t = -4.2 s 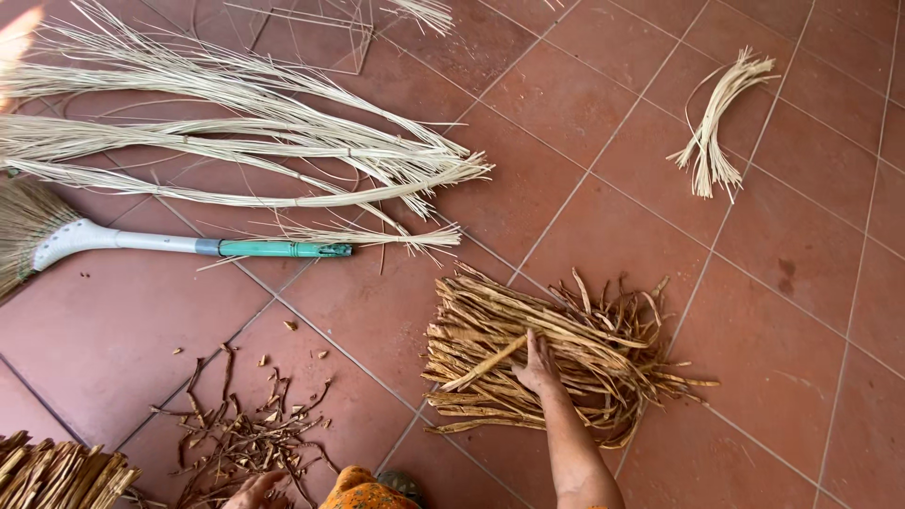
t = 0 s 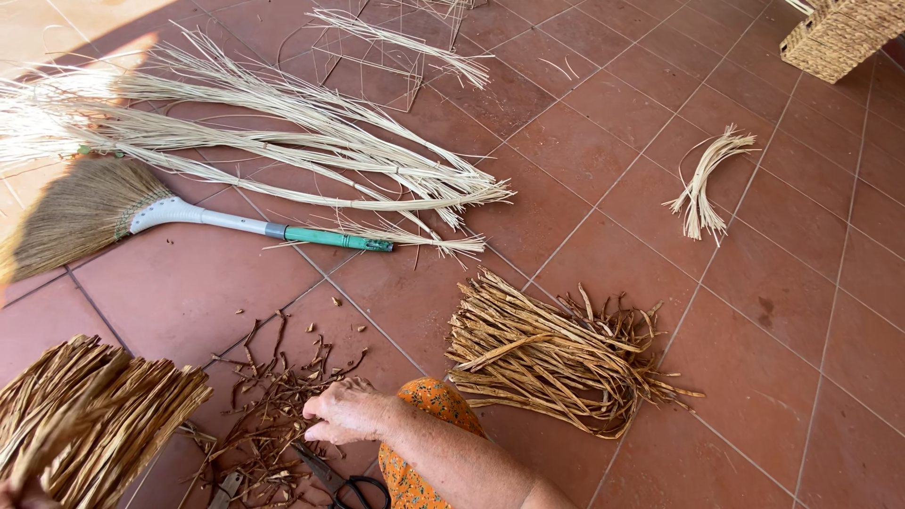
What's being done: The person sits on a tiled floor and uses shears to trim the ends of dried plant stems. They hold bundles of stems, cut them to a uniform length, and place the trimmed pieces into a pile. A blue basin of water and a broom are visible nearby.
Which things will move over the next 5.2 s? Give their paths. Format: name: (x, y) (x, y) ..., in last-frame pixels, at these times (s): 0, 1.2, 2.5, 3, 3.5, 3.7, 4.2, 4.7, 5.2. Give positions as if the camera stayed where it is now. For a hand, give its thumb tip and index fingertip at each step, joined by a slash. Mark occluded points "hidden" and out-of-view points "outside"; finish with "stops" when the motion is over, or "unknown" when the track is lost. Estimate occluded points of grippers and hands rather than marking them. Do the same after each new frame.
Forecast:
small bunch of dried brown stems: (50, 438) (337, 333) (308, 347) (280, 377) (272, 397) (271, 394) (269, 395) (248, 401) (247, 399)
left hand: (72, 456)/(46, 482) (344, 428)/(326, 428) (273, 369)/(287, 372) (284, 369)/(282, 368) (262, 386)/(267, 381) (260, 385)/(267, 379) (252, 388)/(264, 383) (221, 397)/(231, 392) (234, 396)/(244, 387)
right hand: (309, 442)/(310, 421) (330, 315)/(313, 313) (317, 364)/(315, 360) (289, 393)/(283, 368) (283, 393)/(279, 384) (284, 394)/(283, 383) (283, 389)/(283, 381) (268, 410)/(272, 402) (263, 421)/(270, 408)

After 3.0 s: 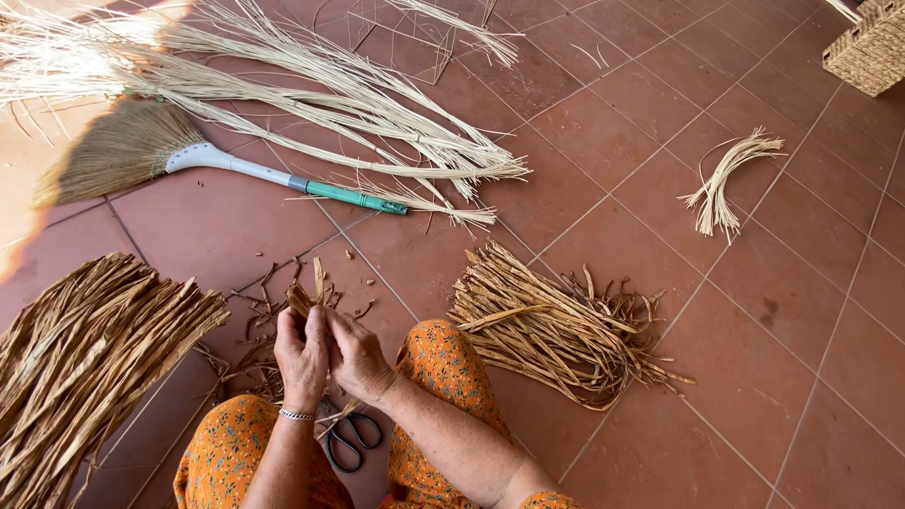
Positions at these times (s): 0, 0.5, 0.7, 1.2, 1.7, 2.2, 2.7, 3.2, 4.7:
small bunch of dried brown stems: (314, 318) (303, 337) (303, 335) (301, 335) (281, 338) (280, 336) (281, 339) (276, 339) (287, 347)
left hand: (318, 312)/(315, 312) (297, 325)/(301, 321) (295, 323)/(301, 320) (287, 325)/(298, 324) (259, 330)/(267, 327) (270, 331)/(279, 324) (274, 334)/(282, 327) (270, 335)/(278, 326) (290, 344)/(294, 337)
right hand: (322, 333)/(318, 309) (313, 335)/(310, 327) (314, 337)/(313, 328) (313, 332)/(313, 326) (298, 350)/(301, 344) (292, 359)/(298, 350) (292, 362)/(295, 347) (289, 365)/(294, 353) (306, 367)/(306, 348)

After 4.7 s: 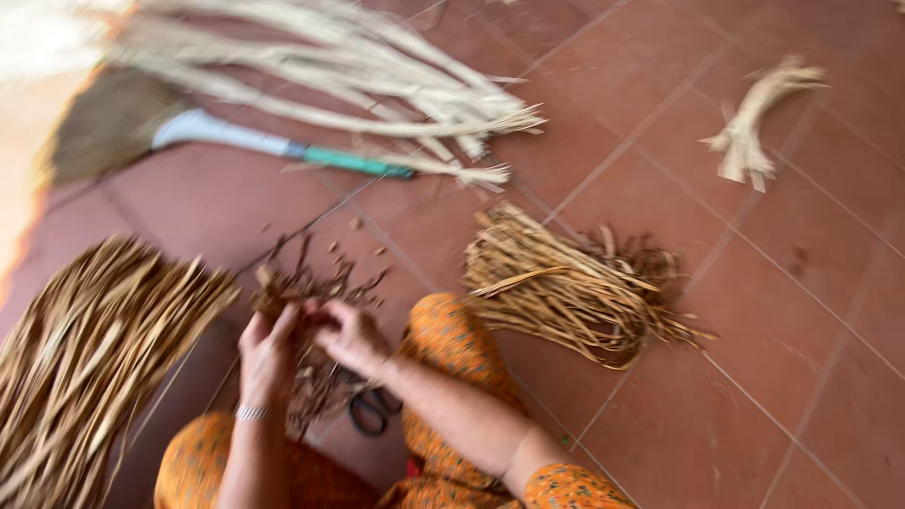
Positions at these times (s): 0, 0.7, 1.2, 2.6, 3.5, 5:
black metal shears: (368, 402) (356, 367) (360, 363) (333, 320) (349, 269) (334, 292)
small bunch of dried brown stems: (286, 308) (145, 347) (206, 317) (297, 319) (310, 336) (289, 327)
left hand: (288, 307)/(293, 298) (138, 336)/(130, 336) (200, 304)/(212, 303) (303, 299)/(307, 297) (309, 319)/(315, 312) (297, 301)/(300, 297)
right hand: (307, 329)/(307, 308) (368, 370)/(370, 363) (373, 389)/(377, 366) (354, 318)/(338, 312) (331, 301)/(343, 264) (334, 311)/(343, 270)

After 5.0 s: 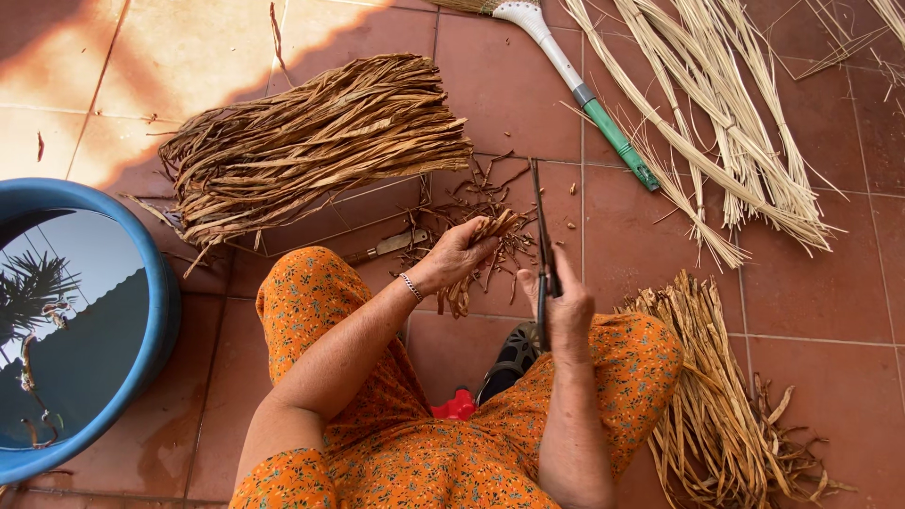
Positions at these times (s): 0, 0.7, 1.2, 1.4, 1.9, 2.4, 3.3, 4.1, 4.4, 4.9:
black metal shears: (544, 262) (511, 271) (462, 308) (468, 317) (466, 303) (466, 303) (466, 303) (473, 299) (473, 301) (504, 285)
small bunch of dried brown stems: (474, 254) (430, 180) (418, 140) (439, 135) (504, 156) (311, 202) (401, 246) (368, 205) stops
left hand: (497, 240)/(498, 238) (447, 145)/(454, 140) (447, 43)/(446, 37) (479, 31)/(470, 19) (561, 33)/(564, 37) (140, 113)/(141, 119) (448, 240)/(446, 245) (393, 184)/(395, 187) (394, 181)/(393, 189) (402, 182)/(404, 184)
right hand: (520, 273)/(549, 245) (494, 282)/(517, 267) (449, 329)/(466, 310) (453, 314)/(462, 310) (447, 261)/(474, 209) (481, 268)/(474, 258) (486, 221)/(488, 206) (455, 329)/(469, 319) (455, 334)/(477, 317) (500, 271)/(493, 282)

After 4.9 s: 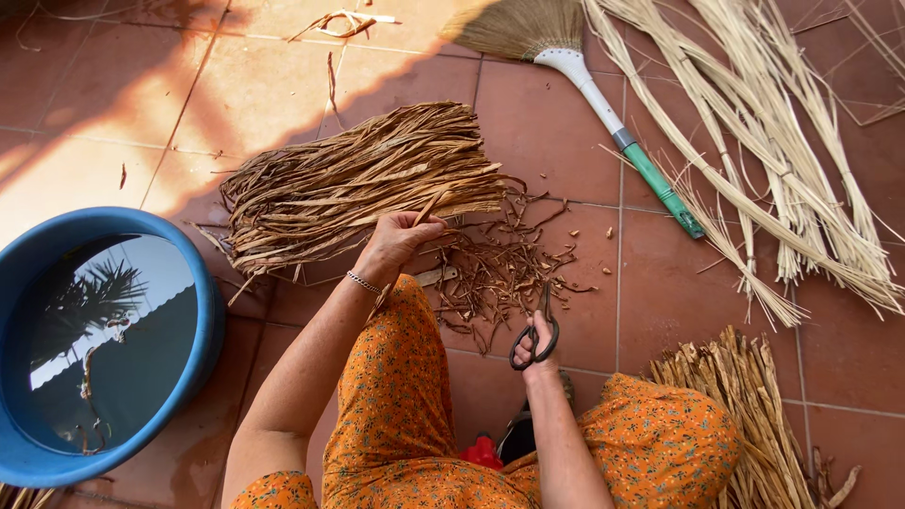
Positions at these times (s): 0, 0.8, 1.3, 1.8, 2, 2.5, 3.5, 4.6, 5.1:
black metal shears: (540, 328) (503, 334) (519, 337) (551, 316) (531, 334) (548, 315) (495, 365) (487, 362) (487, 362)
small bunch of dried brown stems: (406, 247) (447, 253) (454, 250) (465, 251) (462, 247) (466, 258) hidden (653, 295) (813, 450)
left hand: (440, 223)/(443, 224) (472, 259)/(475, 261) (473, 256)/(475, 263) (470, 254)/(476, 266) (467, 250)/(474, 262) (473, 263)/(477, 276) unknown
right hand: (539, 310)/(531, 321) (522, 334)/(482, 326) (537, 346)/(498, 320) (573, 325)/(530, 300) (548, 343)/(517, 311) (566, 321)/(526, 303) (476, 367)/(480, 366) (543, 296)/(559, 286) (824, 444)/(809, 438)

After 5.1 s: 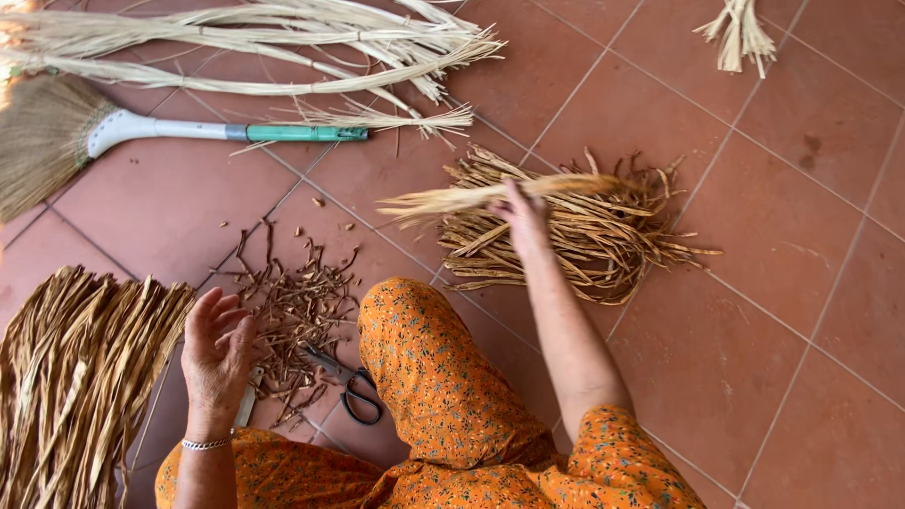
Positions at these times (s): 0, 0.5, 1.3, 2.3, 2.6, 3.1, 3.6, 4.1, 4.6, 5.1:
small bunch of dried brown stems: (509, 192) (555, 222) hidden hidden hidden hidden hidden hidden hidden hidden
small bunch of dried brown stems: hidden hidden hidden (140, 420) (157, 406) (207, 420) (228, 417) (277, 378) (290, 346) (303, 257)
left hand: (251, 322)/(219, 289) (216, 348)/(202, 335) (144, 397)/(126, 394) (162, 397)/(142, 394) (167, 394)/(169, 394) (246, 395)/(226, 389) (232, 351)/(203, 345) (233, 365)/(235, 369) (223, 306)/(223, 314) (305, 288)/(287, 267)
right hand: (506, 184)/(503, 188) (573, 208)/(570, 212) (356, 181)/(351, 179) (275, 335)/(275, 332) (233, 361)/(246, 358) (233, 326)/(231, 328) (260, 337)/(254, 336) (268, 324)/(278, 330) (292, 298)/(280, 310) (294, 265)/(279, 255)

